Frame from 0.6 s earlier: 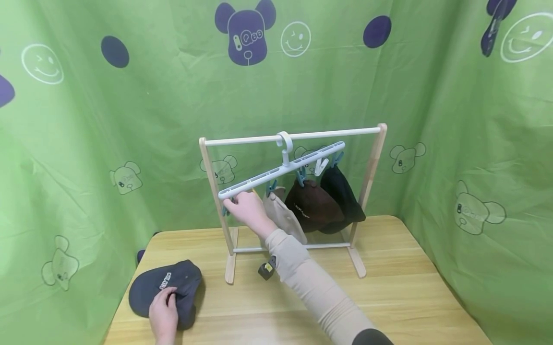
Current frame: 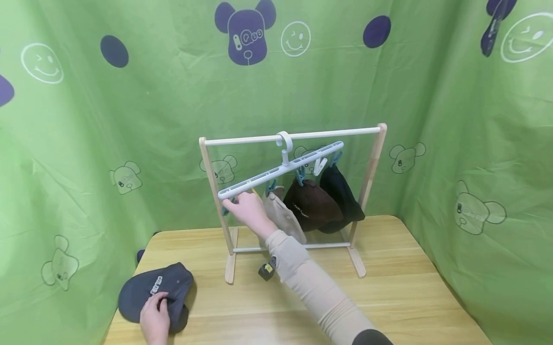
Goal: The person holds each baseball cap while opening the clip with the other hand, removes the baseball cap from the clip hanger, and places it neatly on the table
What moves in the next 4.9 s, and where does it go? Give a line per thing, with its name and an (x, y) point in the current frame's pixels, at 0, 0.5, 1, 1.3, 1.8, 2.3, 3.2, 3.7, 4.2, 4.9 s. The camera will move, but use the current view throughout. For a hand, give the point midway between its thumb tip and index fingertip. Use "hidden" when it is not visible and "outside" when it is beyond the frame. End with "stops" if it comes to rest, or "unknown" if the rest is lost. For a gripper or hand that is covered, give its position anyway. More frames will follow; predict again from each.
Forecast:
left hand: (181, 294) (178, 294) (179, 289) (180, 288) (178, 286) (177, 280) (188, 268) (192, 264) (203, 254) (217, 246)
right hand: (245, 205) (245, 205) (244, 205) (243, 206) (242, 206) (239, 205) (238, 206) (239, 207) (244, 204) (259, 196)

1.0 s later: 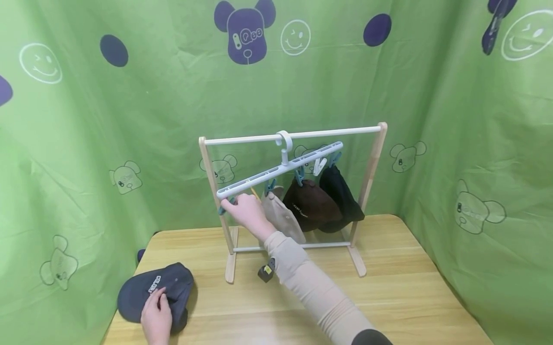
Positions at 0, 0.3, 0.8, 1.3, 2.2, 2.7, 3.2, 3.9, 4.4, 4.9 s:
left hand: (179, 289) (181, 288) (178, 286) (177, 280) (188, 267) (192, 263) (203, 253) (217, 245) (226, 241) (234, 234)
right hand: (244, 205) (243, 205) (242, 205) (239, 204) (238, 206) (239, 206) (244, 204) (259, 196) (269, 189) (275, 184)

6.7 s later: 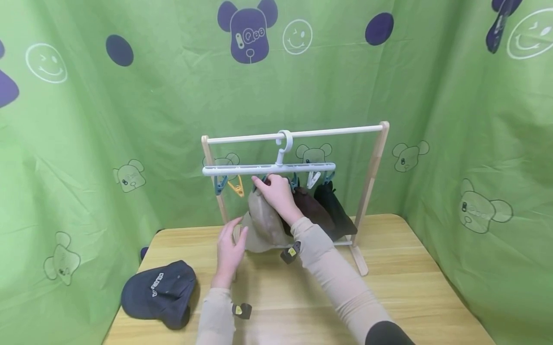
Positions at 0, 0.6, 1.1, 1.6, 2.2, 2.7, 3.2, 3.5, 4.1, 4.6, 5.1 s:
beige baseball cap: (265, 221) (266, 220) (265, 219) (266, 217) (262, 216) (260, 216) (255, 215) (253, 213) stops
left hand: (259, 222) (269, 217) (273, 217) (272, 218) (270, 218) (266, 219) (262, 217) (258, 217) stops

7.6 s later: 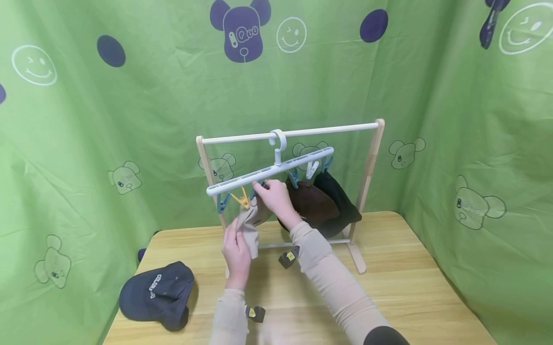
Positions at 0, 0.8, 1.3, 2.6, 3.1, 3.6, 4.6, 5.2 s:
beige baseball cap: (250, 223) (249, 224) (249, 225) (248, 225) (247, 225) (246, 226) (244, 229) (240, 232)
left hand: (254, 222) (254, 223) (254, 225) (252, 225) (251, 226) (250, 228) (246, 230) (241, 234)

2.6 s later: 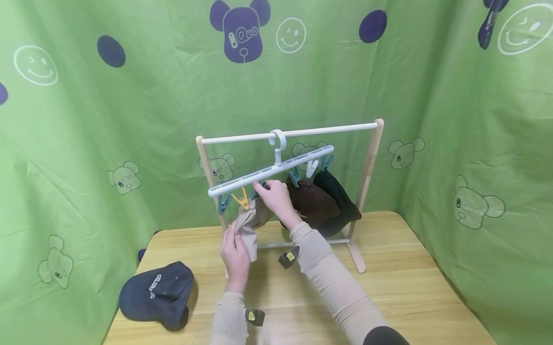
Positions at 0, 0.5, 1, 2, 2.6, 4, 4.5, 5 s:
beige baseball cap: (248, 224) (247, 225) (246, 226) (244, 228) (240, 232) (226, 237) (223, 238) (217, 239)
left hand: (252, 225) (251, 226) (250, 227) (246, 230) (241, 234) (226, 240) (222, 241) (216, 241)

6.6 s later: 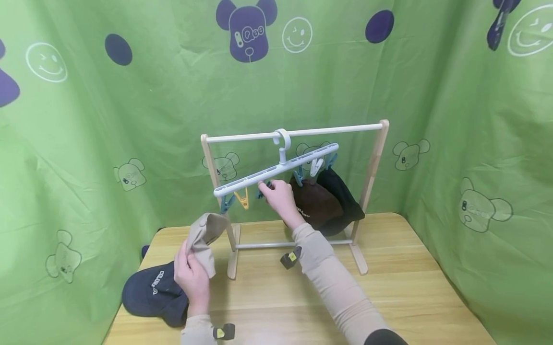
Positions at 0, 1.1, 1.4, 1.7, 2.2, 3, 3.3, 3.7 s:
beige baseball cap: (201, 242) (192, 247) (189, 249) (186, 252) (184, 258) (184, 265) (183, 267) (181, 270)
left hand: (204, 243) (192, 251) (190, 252) (188, 253) (189, 258) (191, 263) stops

